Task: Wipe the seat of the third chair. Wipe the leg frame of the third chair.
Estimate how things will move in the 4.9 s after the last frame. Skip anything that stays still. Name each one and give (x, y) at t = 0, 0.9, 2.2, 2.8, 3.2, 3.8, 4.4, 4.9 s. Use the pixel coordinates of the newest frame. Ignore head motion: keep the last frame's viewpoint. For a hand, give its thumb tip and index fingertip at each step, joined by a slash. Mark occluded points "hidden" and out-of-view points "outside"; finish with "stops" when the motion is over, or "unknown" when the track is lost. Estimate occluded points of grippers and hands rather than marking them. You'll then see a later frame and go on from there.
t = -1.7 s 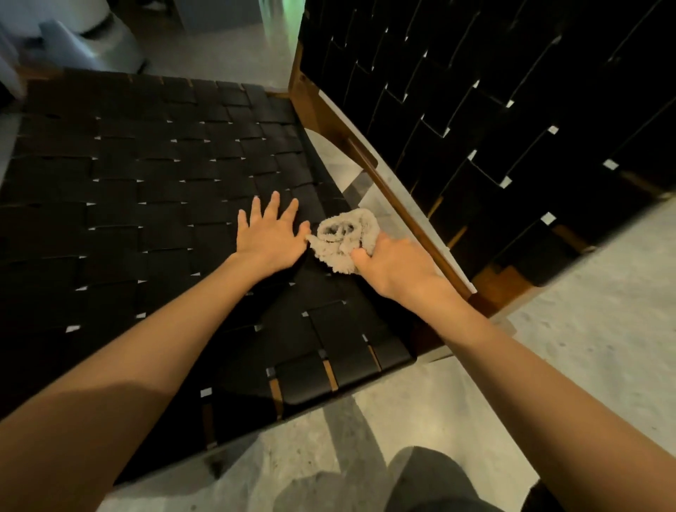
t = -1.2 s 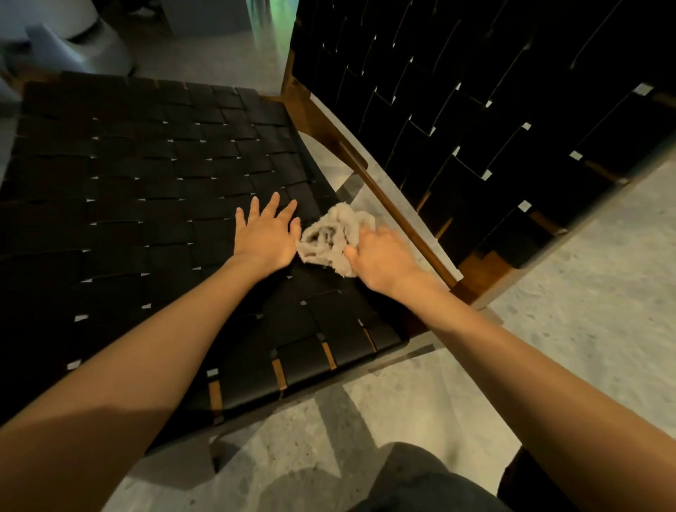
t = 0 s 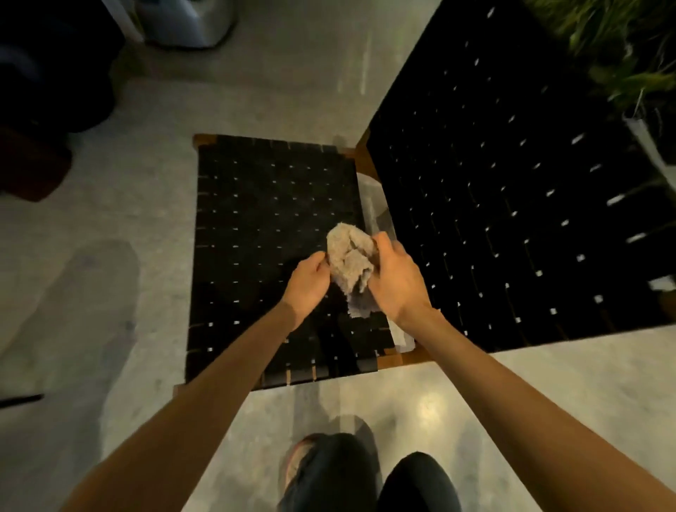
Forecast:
beige textured cleaning cloth: (352, 264) (120, 180) outside (41, 52) (111, 92) (193, 168) (240, 189) (248, 188)
left hand: (328, 259)/(341, 261) (71, 143)/(75, 108) outside (15, 13)/(22, 16) (107, 57)/(118, 62) (204, 152)/(197, 146) (248, 170)/(251, 166) (247, 174)/(261, 168)
right hand: (361, 267)/(370, 241) (152, 227)/(181, 197) outside (60, 91)/(71, 94) (109, 128)/(120, 130) (195, 192)/(194, 189) (240, 195)/(247, 197) (242, 186)/(255, 186)

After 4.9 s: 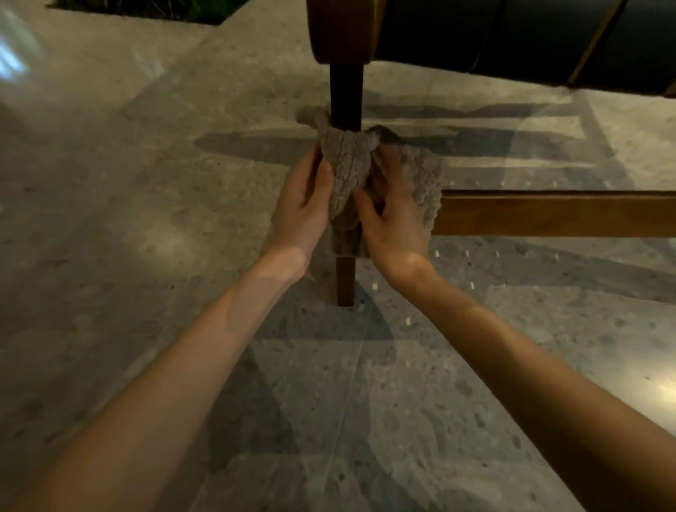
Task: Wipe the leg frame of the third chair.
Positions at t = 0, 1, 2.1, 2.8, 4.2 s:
beige textured cleaning cloth: (364, 179) (354, 202) (405, 186) (647, 201) (438, 206)
left hand: (325, 165)/(313, 139) (335, 208)/(342, 188) (398, 214)/(386, 173) (625, 206)/(617, 195) (404, 226)/(393, 190)
right hand: (358, 190)/(382, 142) (360, 220)/(363, 185) (426, 224)/(424, 173) (661, 217)/(665, 182) (475, 218)/(471, 171)

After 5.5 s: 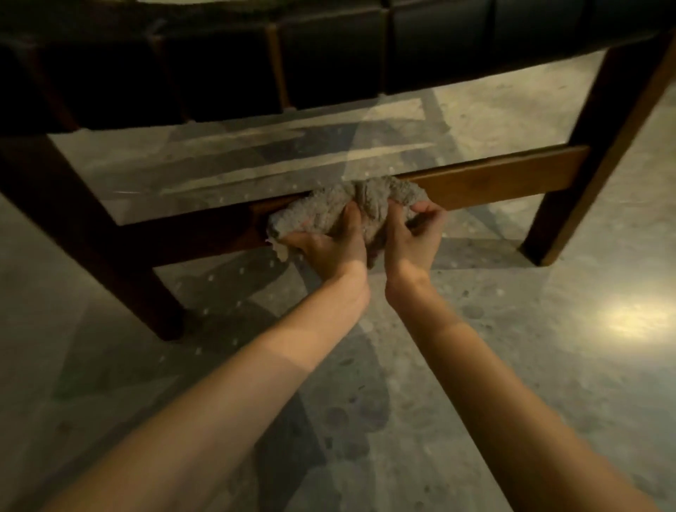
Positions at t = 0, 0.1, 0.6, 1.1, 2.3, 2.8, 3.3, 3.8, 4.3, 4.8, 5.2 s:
beige textured cleaning cloth: (354, 207) (400, 199) (587, 170) (572, 124) (575, 146) (566, 207) (529, 241) (544, 227) (571, 260) (479, 175) (394, 194)
left hand: (354, 205)/(279, 223) (402, 202)/(331, 210) (555, 198)/(538, 146) (521, 149)/(519, 105) (501, 169)/(534, 133) (501, 170)/(536, 132) (502, 168)/(536, 131) (503, 169)/(538, 131) (470, 187)/(522, 139) (393, 201)/(413, 162) (343, 206)/(347, 190)
right hand: (392, 204)/(411, 209) (445, 194)/(464, 198) (664, 170)/outside (601, 121)/(631, 99) (598, 156)/(617, 135) (555, 184)/(585, 162) (537, 219)/(558, 206) (549, 206)/(570, 190) (589, 236)/(593, 231) (467, 194)/(470, 146) (378, 191)/(386, 177)

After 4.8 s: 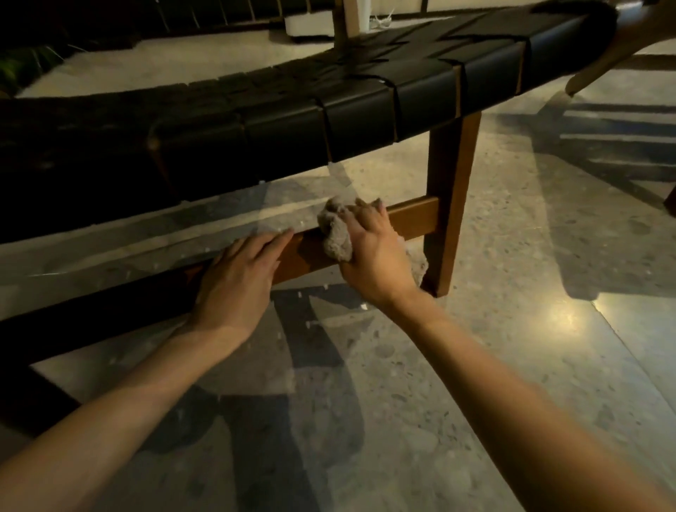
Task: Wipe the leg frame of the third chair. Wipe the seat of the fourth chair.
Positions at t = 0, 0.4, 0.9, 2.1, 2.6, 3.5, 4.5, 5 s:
beige textured cleaning cloth: (346, 232) (273, 258) (293, 324) hidden hidden hidden outside outside
left hand: (274, 264)/(286, 227) (226, 275)/(230, 259) (259, 343)/(262, 300) unknown
right hand: (339, 250)/(334, 208) (254, 258)/(267, 242) (274, 326)/(293, 273) unknown

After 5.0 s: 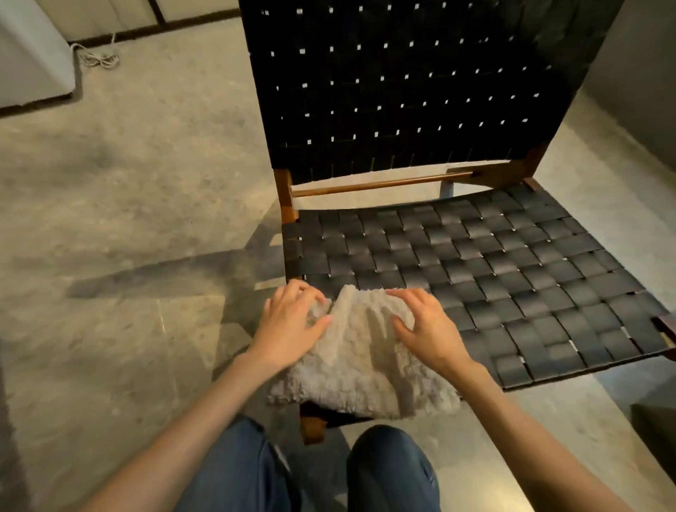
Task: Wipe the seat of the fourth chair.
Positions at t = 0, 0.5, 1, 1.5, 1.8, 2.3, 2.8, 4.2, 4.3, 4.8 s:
beige textured cleaning cloth: (361, 354) (345, 334) (340, 248) (353, 270) (345, 297) (338, 264) (340, 266) (308, 223) (309, 222) (306, 271)
left hand: (334, 312)/(326, 303) (324, 279)/(312, 270) (289, 182)/(280, 182) (303, 270)/(299, 266) (308, 291)/(303, 286) (296, 237)/(289, 223) (295, 252)/(279, 235) (272, 254)/(273, 234) (271, 253)/(274, 234) (266, 262)/(273, 241)
right hand: (390, 314)/(387, 290) (368, 278)/(370, 271) (412, 199)/(408, 189) (417, 284)/(417, 275) (406, 302)/(407, 298) (384, 245)/(395, 228) (388, 252)/(415, 262) (292, 217)/(298, 200) (292, 217)/(298, 202) (295, 272)/(293, 252)

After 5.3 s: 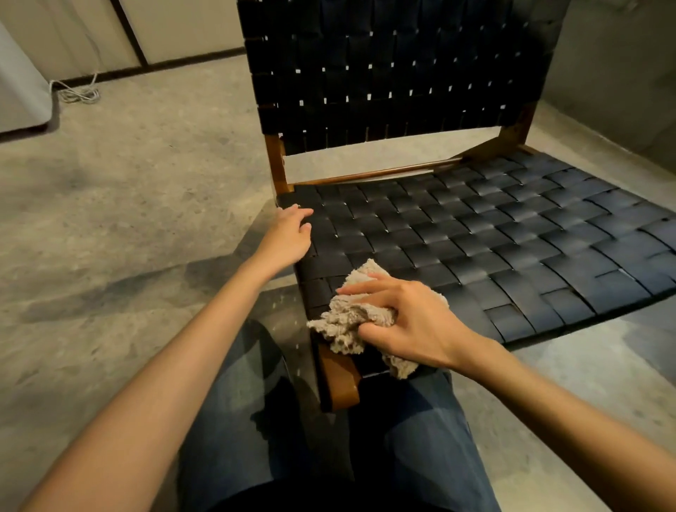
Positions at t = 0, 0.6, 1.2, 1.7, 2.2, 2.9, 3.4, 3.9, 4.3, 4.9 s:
beige textured cleaning cloth: (364, 315) (355, 239) (328, 189) (343, 210) (399, 302) (405, 233) (369, 188) (394, 223) (443, 286) (460, 244)
left hand: (306, 222)/(310, 205) (303, 214)/(294, 196) (304, 212)/(297, 193) (304, 212)/(298, 196) (326, 223)/(324, 206) (342, 215)/(334, 198) (344, 212)/(334, 195) (341, 211)/(337, 203) (364, 218)/(360, 206) (397, 220)/(387, 202)
right hand: (356, 324)/(337, 305) (339, 234)/(339, 214) (317, 180)/(322, 182) (332, 211)/(325, 193) (387, 312)/(370, 285) (382, 235)/(380, 217) (357, 183)/(360, 171) (380, 222)/(378, 207) (421, 294)/(416, 273) (439, 245)/(439, 223)

